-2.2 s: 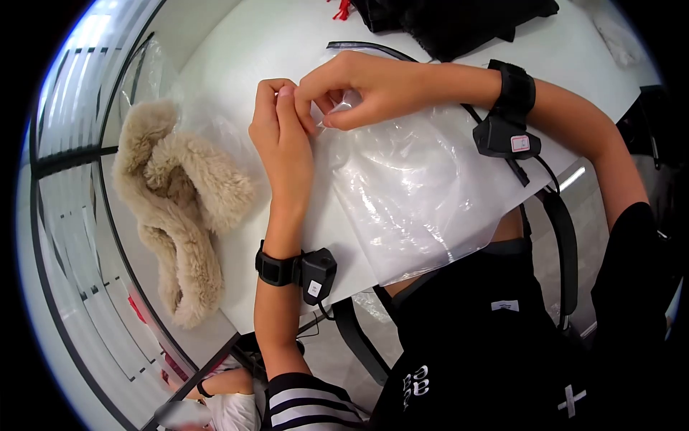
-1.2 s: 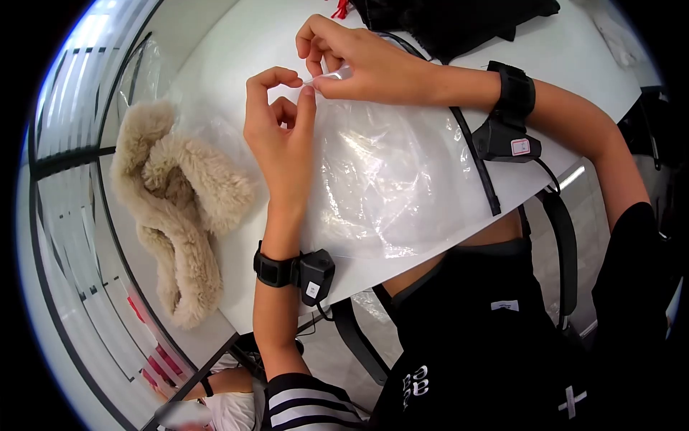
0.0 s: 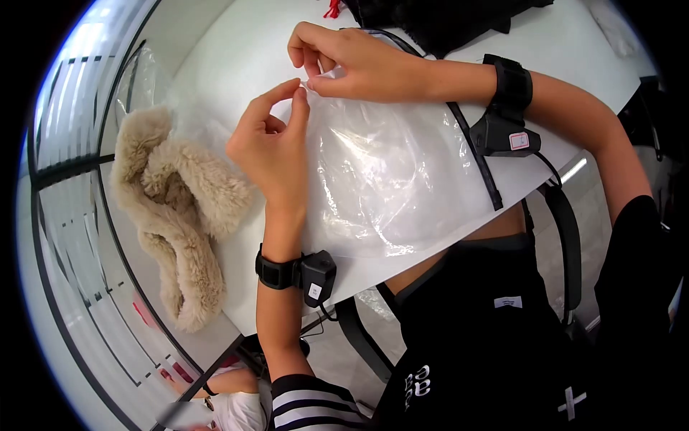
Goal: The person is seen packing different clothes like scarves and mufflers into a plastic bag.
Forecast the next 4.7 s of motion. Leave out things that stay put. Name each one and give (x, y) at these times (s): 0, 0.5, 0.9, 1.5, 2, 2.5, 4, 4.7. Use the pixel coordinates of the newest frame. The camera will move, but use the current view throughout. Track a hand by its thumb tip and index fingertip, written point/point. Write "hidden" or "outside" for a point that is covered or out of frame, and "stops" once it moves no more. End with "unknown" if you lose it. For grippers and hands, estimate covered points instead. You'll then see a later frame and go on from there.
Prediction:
beige furry scarf: (178, 207) (178, 207) (178, 207) (178, 207) (178, 207) (178, 207) (188, 226) (154, 260)
left hand: (300, 90)/(293, 82) (302, 88)/(301, 81) (300, 87)/(295, 76) (303, 88)/(297, 88) (306, 93)/(302, 93) (307, 88)/(306, 85) (169, 170)/(151, 171) unknown
right hand: (314, 82)/(307, 63) (312, 83)/(306, 66) (313, 83)/(307, 69) (313, 84)/(307, 68) (314, 87)/(309, 71) (313, 89)/(308, 72) (318, 87)/(308, 91) (311, 89)/(291, 77)

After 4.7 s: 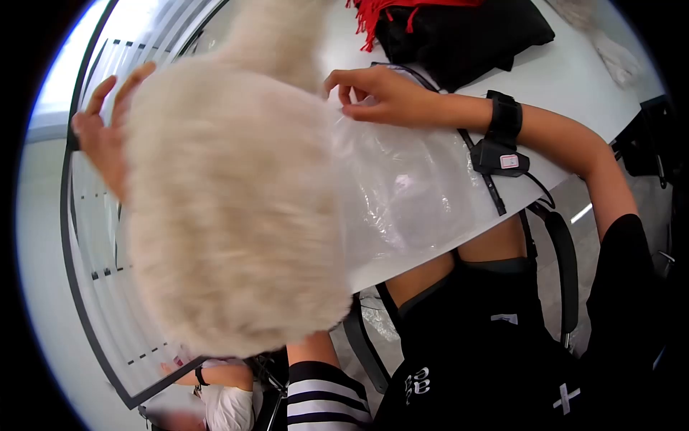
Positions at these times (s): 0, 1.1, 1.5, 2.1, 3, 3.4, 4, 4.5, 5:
clear plastic bag with black zipper: (409, 178) (449, 182) (444, 179) (419, 225) (440, 129) (441, 134) (428, 143) (428, 151) (428, 151)
beige furry scarf: (237, 194) (352, 147) (317, 140) (336, 115) hidden hidden hidden hidden hidden
zip bag containing beige garment: (576, 13) (576, 13) (576, 13) (576, 13) (576, 13) (576, 13) outside hidden (268, 118)
left hand: (101, 107)/(126, 71) (321, 166)/(311, 127) (300, 144)/(270, 108) (330, 114)/(290, 85) (420, 163)/(426, 144) (422, 165)/(426, 145) (422, 167)/(424, 146) (425, 161)/(400, 98) (236, 181)/(248, 150)
right hand: (348, 111)/(333, 99) (382, 111)/(363, 97) (350, 102)/(331, 87) (362, 97)/(330, 56) unknown

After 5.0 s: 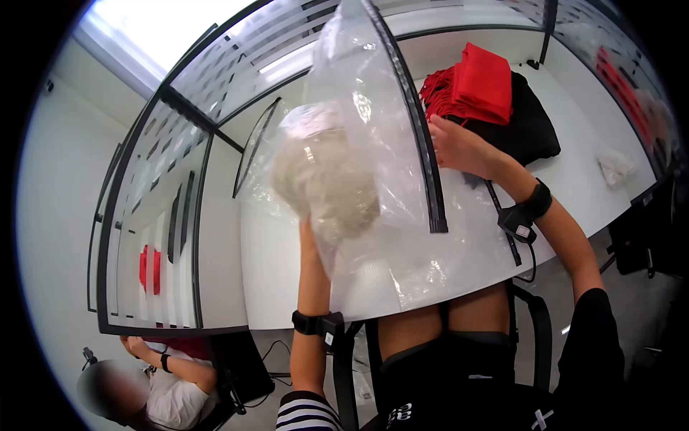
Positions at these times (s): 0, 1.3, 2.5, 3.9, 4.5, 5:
clear plastic bag with black zipper: (441, 253) (447, 226) (451, 228) (452, 240) stops
left hand: (314, 200)/(324, 184) (409, 184)/(397, 158) (413, 200)/(411, 195) (406, 193)/(410, 188) (423, 200)/(413, 187) (432, 212)/(417, 190)
right hand: (432, 111)/(402, 139) (430, 174)/(416, 160) (426, 173)/(427, 174) (422, 203)/(426, 199) (427, 203)/(423, 196) (430, 190)/(417, 177)

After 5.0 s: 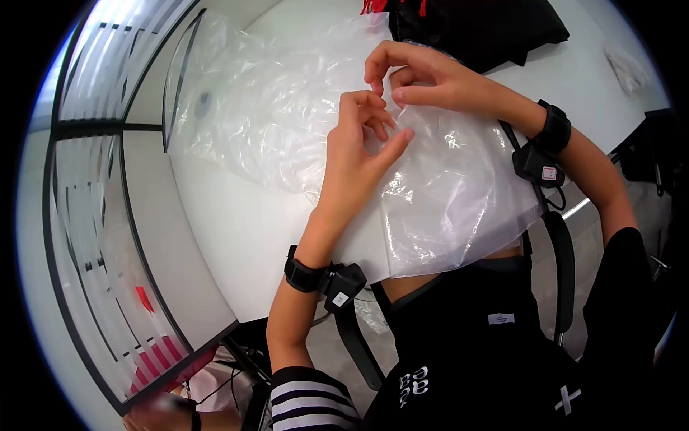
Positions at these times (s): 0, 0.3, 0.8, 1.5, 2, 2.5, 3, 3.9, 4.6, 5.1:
clear plastic bag with black zipper: (454, 172) (457, 168) (443, 164) (447, 165) (437, 166) (437, 165) (445, 166) (440, 172) (445, 167) (444, 169)
left hand: (412, 130)/(380, 100) (412, 133)/(383, 101) (402, 125)/(372, 102) (396, 124)/(370, 108) (384, 116)/(361, 104) (385, 111)/(348, 106) (389, 110)/(349, 108) (379, 103)/(359, 108) (372, 100)/(368, 102) (377, 109)/(370, 106)
right hand: (402, 97)/(375, 81) (398, 84)/(377, 75) (409, 70)/(397, 56) (406, 70)/(400, 68) (397, 93)/(385, 90) (388, 109)/(379, 100) (393, 110)/(376, 115) (387, 106)/(373, 102) (383, 105)/(385, 99) (387, 105)/(396, 96)

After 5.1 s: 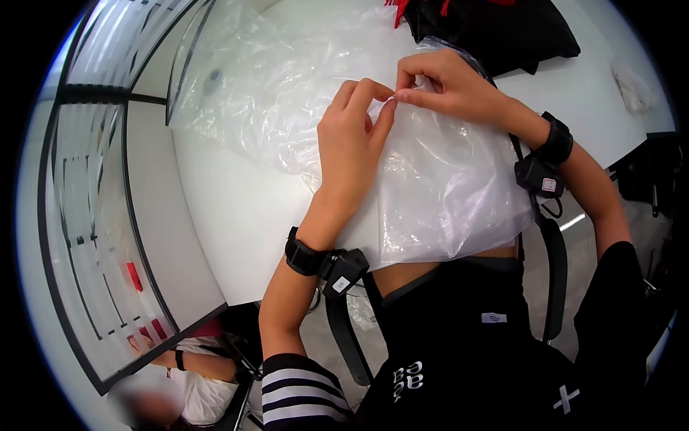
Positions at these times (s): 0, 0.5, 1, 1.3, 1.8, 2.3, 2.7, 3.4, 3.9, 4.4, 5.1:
clear plastic bag with black zipper: (452, 165) (452, 163) (453, 165) (455, 166) (455, 167) (454, 168) (455, 167) (452, 167) (454, 165) (463, 161) (473, 167)
left hand: (392, 101)/(386, 97) (390, 98)/(388, 91) (392, 106)/(392, 93) (391, 101)/(395, 89) (391, 102)/(393, 94) (392, 105)/(392, 99) (388, 100)/(387, 94) (391, 103)/(387, 94) (390, 103)/(387, 99) (389, 104)/(388, 96) (412, 110)/(408, 107)
right hand: (403, 98)/(412, 91) (402, 99)/(411, 90) (402, 103)/(411, 92) (404, 102)/(407, 91) (415, 94)/(392, 66) (413, 95)/(390, 73) (411, 96)/(389, 73) (405, 102)/(385, 74) (407, 102)/(387, 74) (431, 38)/(408, 3) outside

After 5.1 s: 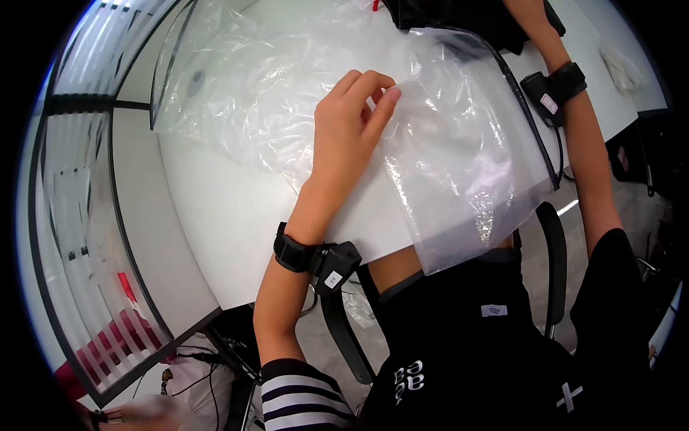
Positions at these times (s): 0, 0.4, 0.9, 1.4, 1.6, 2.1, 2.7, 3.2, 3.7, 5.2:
clear plastic bag with black zipper: (465, 145) (468, 184) (450, 158) (454, 179) (456, 177) (460, 181) (474, 189) (481, 189) (482, 185) (488, 189)
red fringed scarf: (376, 5) (395, 121) (371, 128) (383, 116) (385, 117) (390, 127) (400, 138) (404, 143) (401, 154) (406, 150)
left hand: (397, 90)/(393, 88) (375, 104)/(370, 90) (325, 92)/(316, 78) (330, 85)/(324, 58) (330, 87)/(330, 63) (337, 86)/(335, 69) (349, 86)/(332, 69) (345, 91)/(334, 79) (338, 79)/(314, 67) (344, 82)/(324, 71)
right hand: outside (452, 92)/(437, 72) (342, 80)/(338, 70) (353, 54)/(340, 43) (355, 61)/(338, 51) (352, 65)/(351, 57) (351, 74)/(350, 73) (350, 79)/(347, 78) (355, 86)/(348, 80) (356, 93)/(350, 88)

